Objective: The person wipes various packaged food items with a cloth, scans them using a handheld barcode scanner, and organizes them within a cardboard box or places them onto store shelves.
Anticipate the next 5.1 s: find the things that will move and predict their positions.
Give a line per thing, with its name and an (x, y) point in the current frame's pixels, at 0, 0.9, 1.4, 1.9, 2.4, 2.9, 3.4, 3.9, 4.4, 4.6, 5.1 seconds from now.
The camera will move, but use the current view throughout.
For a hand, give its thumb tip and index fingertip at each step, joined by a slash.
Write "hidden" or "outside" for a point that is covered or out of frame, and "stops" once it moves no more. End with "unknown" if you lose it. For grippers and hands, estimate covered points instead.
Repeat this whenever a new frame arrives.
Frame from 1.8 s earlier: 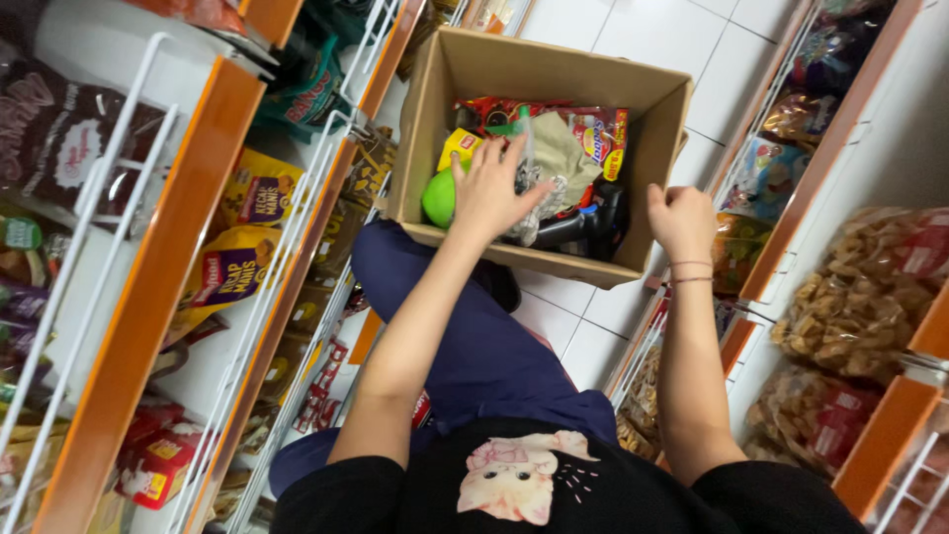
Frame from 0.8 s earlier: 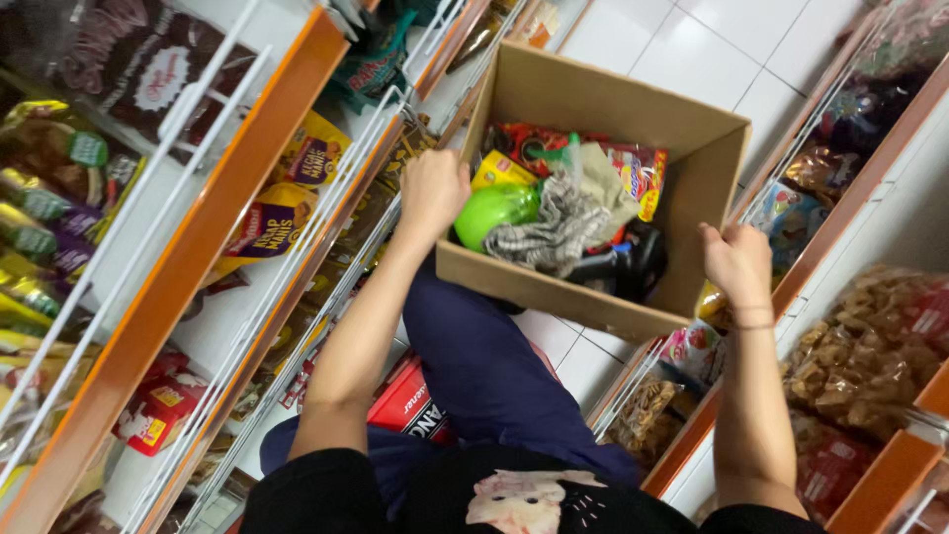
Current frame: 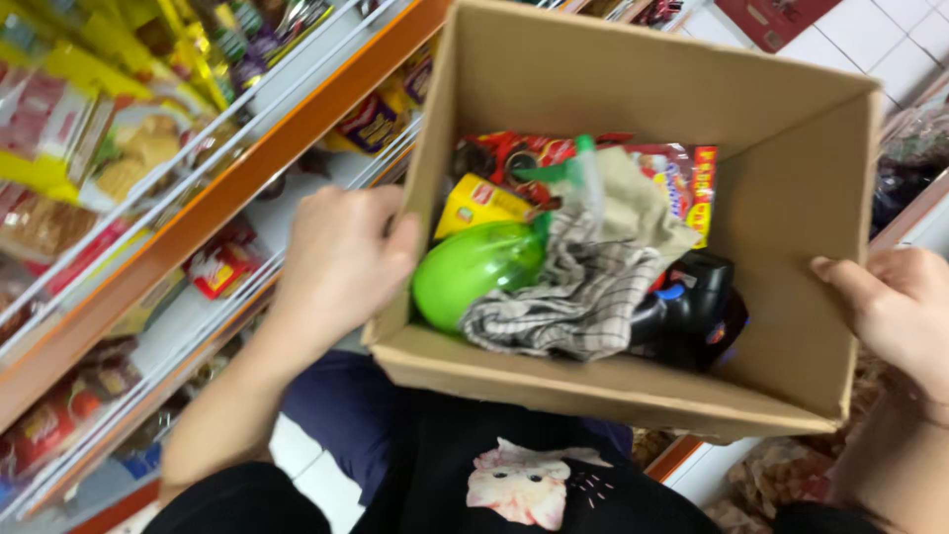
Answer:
large open cardboard box: (630, 223) (513, 291) (505, 301) (492, 298) (486, 297) (459, 311) (469, 345) (489, 322) (482, 317) (479, 321) (461, 316)
small red Poci tea box: (222, 264) (222, 264) (222, 264) (222, 264) (222, 264) (222, 264) (222, 264) (251, 267) (262, 261) (270, 259) (285, 269)
left hand: (411, 213)/(390, 232) (380, 410)/(384, 423) (388, 425)/(394, 431) (398, 424)/(401, 439) (375, 423)/(369, 413) (341, 309)/(327, 277) (332, 329)/(330, 312) (278, 282)/(212, 277) (287, 263)/(249, 271) (288, 266)/(248, 268) (270, 294)/(247, 283)
right hand: (825, 260)/(816, 293) (642, 193)/(692, 201) (631, 195)/(685, 204) (631, 215)/(677, 217) (634, 221)/(676, 222) (591, 191)/(584, 136) (478, 195)/(475, 186) (467, 189)/(469, 181) (462, 190)/(462, 182) (461, 192)/(463, 183) (445, 188)/(436, 174)

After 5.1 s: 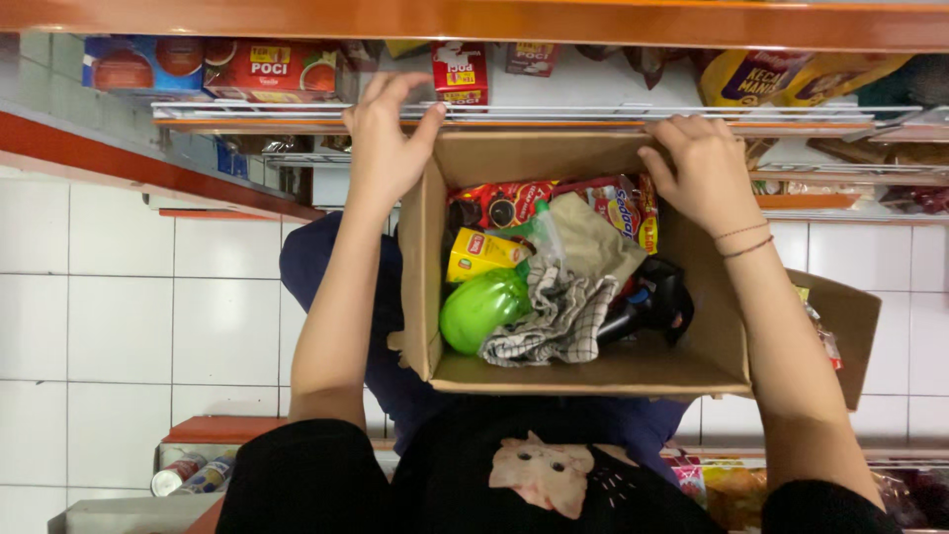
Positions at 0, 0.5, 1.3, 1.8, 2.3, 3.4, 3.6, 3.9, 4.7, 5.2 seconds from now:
maroon Sedaap sauce pouch: (623, 208) (623, 208) (631, 221) (608, 201) (663, 227) (749, 180) (706, 179) (691, 201) (712, 142) (759, 141)
beige cloth: (593, 240) (593, 240) (593, 240) (593, 240) (593, 240) (584, 219) (553, 139) (672, 120) (677, 181) (598, 223)
left hand: (444, 106)/(431, 79) (428, 164)/(437, 130) (620, 224)/(624, 212) (645, 242)/(640, 242) (635, 213)/(664, 207) (567, 216)/(576, 205) (552, 183)/(545, 102) (701, 215)/(769, 159) (671, 249)/(743, 225) (614, 223)/(621, 138)
right hand: (646, 153)/(651, 135) (658, 132)/(665, 130) (676, 260)/(680, 236) (689, 251)/(691, 234) (693, 253)/(706, 182) (830, 197)/(785, 152) (770, 186)/(737, 154) (733, 194)/(678, 156) (811, 168)/(725, 123) (906, 176)/(830, 95)

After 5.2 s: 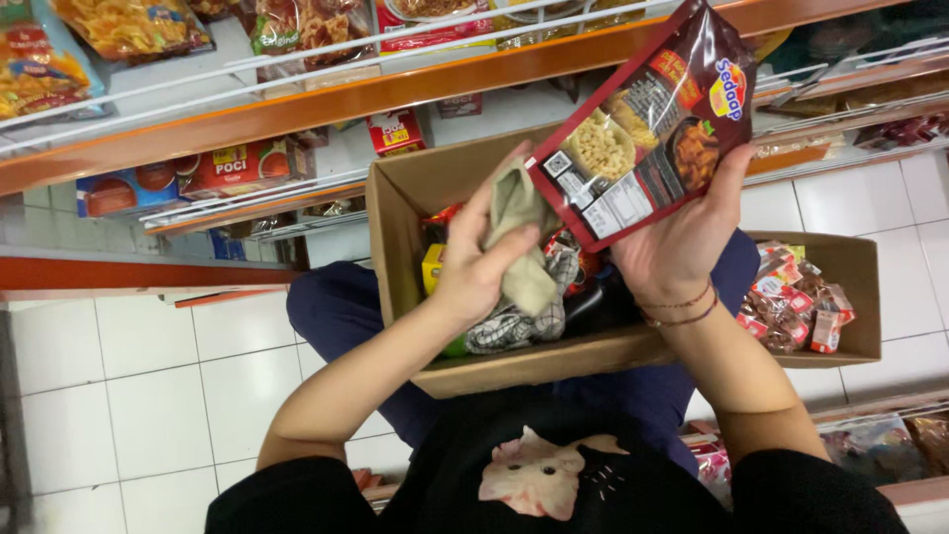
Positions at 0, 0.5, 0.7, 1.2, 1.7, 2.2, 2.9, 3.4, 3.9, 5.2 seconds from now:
maroon Sedaap sauce pouch: (649, 131) (598, 187) (614, 194) (607, 230) (662, 192) (755, 200) (709, 240) (696, 238) (652, 223) (710, 233)
beige cloth: (522, 234) (510, 232) (536, 269) (599, 132) (619, 173) (570, 216) (536, 243) hidden hidden hidden
black and white checkered cloth: (519, 319) (519, 319) (519, 319) (519, 319) (519, 319) (519, 319) (537, 323) (636, 231) (583, 182) (583, 272)
left hand: (527, 232)/(516, 157) (536, 275)/(547, 255) (541, 312)/(581, 271) (607, 174)/(605, 120) (609, 239)/(661, 197) (561, 255)/(598, 241) (523, 331)/(539, 332) (622, 324)/(624, 214) (562, 257)/(590, 204) (598, 316)/(600, 321)
right hand: (757, 140)/(679, 83) (637, 175)/(592, 143) (660, 166)/(599, 152) (664, 208)/(601, 177) (713, 184)/(643, 150) (870, 198)/(803, 156) (801, 229)/(736, 199) (694, 241)/(634, 212) (701, 199)/(637, 170) (714, 210)/(667, 175)

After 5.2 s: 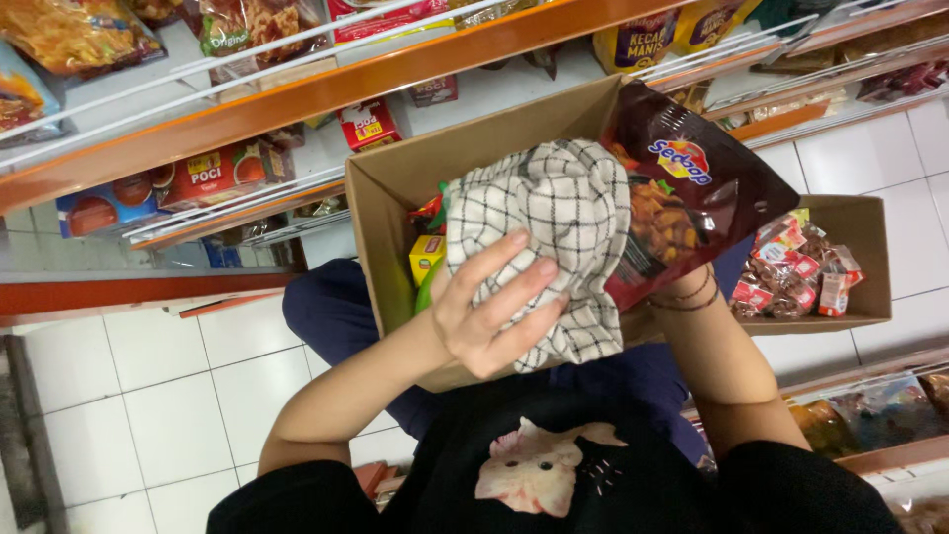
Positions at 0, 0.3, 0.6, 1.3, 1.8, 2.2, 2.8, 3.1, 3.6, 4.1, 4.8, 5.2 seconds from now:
maroon Sedaap sauce pouch: (675, 193) (653, 158) (641, 171) (606, 238) (728, 171) (723, 172) (739, 143) (744, 106) (730, 92) (727, 97) (610, 170) (608, 173)
black and white checkered cloth: (541, 245) (516, 224) (551, 255) (567, 170) (556, 231) (528, 197) stops
black handheld barcode scanner: (574, 292) (574, 292) (574, 292) (574, 292) (574, 292) (637, 289) (596, 225) (534, 195) (576, 244) (594, 259) (596, 296) (580, 292)
left hand: (557, 290)/(556, 295) (531, 283)/(543, 297) (551, 307)/(584, 308) (577, 205)/(592, 178) (550, 264)/(570, 237) (591, 329)/(589, 293) (571, 280)/(579, 233) (523, 260)/(527, 260) (559, 315)/(557, 278) (583, 326)/(585, 243) (548, 346)/(554, 275) (538, 344)/(542, 280)
right hand: (677, 168)/(626, 134) (774, 209)/(652, 133) (718, 165)/(635, 128) (672, 182)/(613, 144) (843, 150)/(774, 109) (756, 195)/(725, 142) (775, 167)/(718, 124) (724, 141)/(731, 69) (706, 117)/(728, 54) (774, 79)/(747, 53) (617, 135)/(587, 136) (621, 137)/(588, 151)

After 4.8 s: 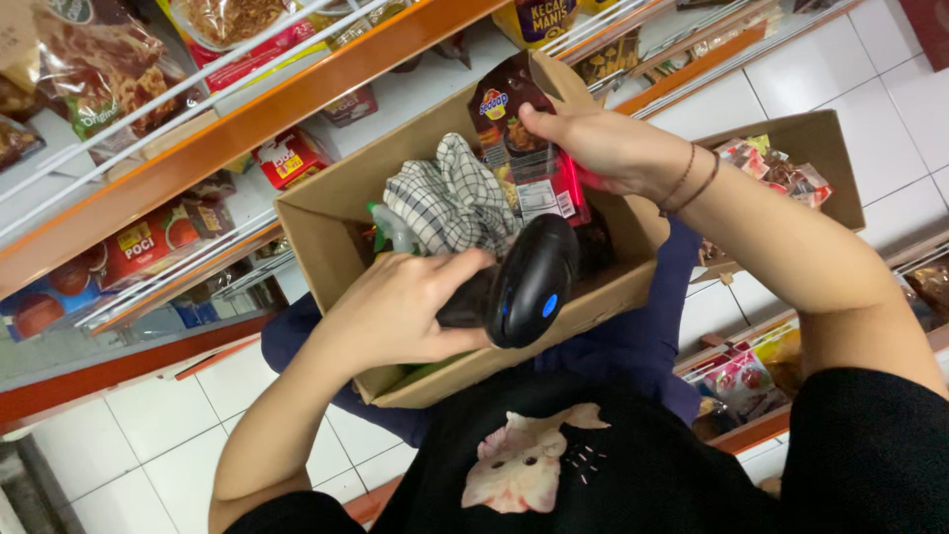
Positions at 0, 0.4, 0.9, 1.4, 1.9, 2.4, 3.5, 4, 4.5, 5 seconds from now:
large open cardboard box: (472, 237) (472, 237) (472, 237) (472, 237) (472, 237) (472, 237) (472, 237) (471, 240) (479, 248) (490, 255)
maroon Sedaap sauce pouch: (529, 145) (532, 148) (565, 145) (429, 176) (397, 146) (407, 112) (376, 95) stops
black handheld barcode scanner: (522, 285) (509, 283) (521, 252) (549, 307) stops
left hand: (491, 343)/(484, 270) (481, 344)/(475, 276) (494, 279)/(503, 227) (425, 191)/(440, 163) (365, 184)/(341, 117) (379, 144)/(358, 108) (350, 141)/(315, 91) (306, 235)/(283, 249) (314, 259)/(309, 277) (327, 256)/(318, 273)
right hand: (525, 109)/(499, 115) (534, 109)/(507, 130) (585, 116)/(555, 117) (472, 212)/(460, 116) (440, 130)/(418, 107) (453, 96)/(422, 64) (451, 90)/(458, 64) (558, 131)/(599, 125) (590, 157)/(631, 169) (600, 189)/(639, 204)

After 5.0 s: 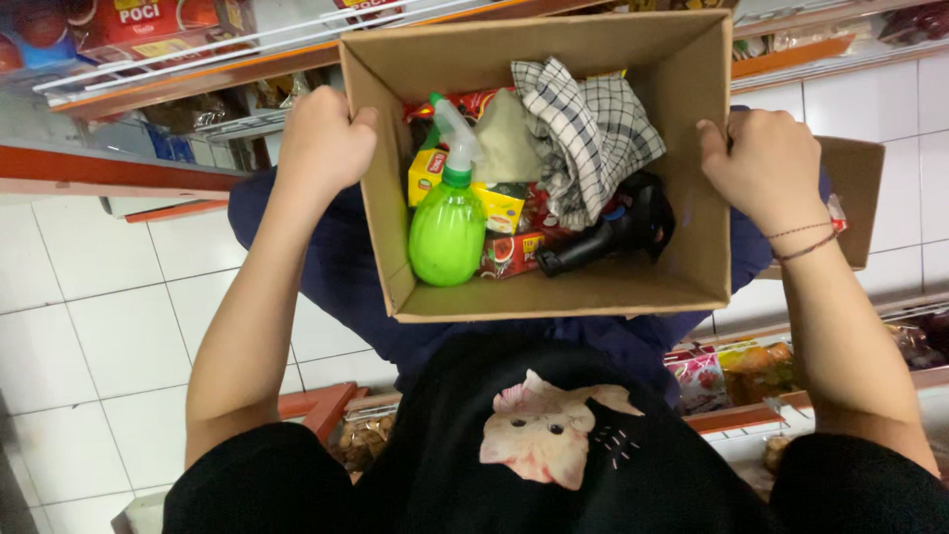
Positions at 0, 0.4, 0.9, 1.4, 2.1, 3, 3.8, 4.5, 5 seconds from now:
large open cardboard box: (546, 171) (550, 190) (561, 188) (567, 194) (554, 190) stops
beige cloth: (506, 139) (506, 139) (502, 138) (529, 139) stops
red ABC sauce pouch: (463, 108) (463, 108) (463, 108) (476, 124) (483, 85) outside outside outside outside
left hand: (371, 108)/(353, 128) (378, 97)/(357, 116) (381, 130)/(364, 154) (378, 128)/(361, 153) (473, 76)/outside (483, 12)/outside outside outside outside
right hand: (701, 129)/(734, 160) (709, 172)/(739, 209) (525, 155)/(521, 129) (535, 162)/(548, 129) (561, 135)/(529, 115) (551, 77)/outside outside outside outside

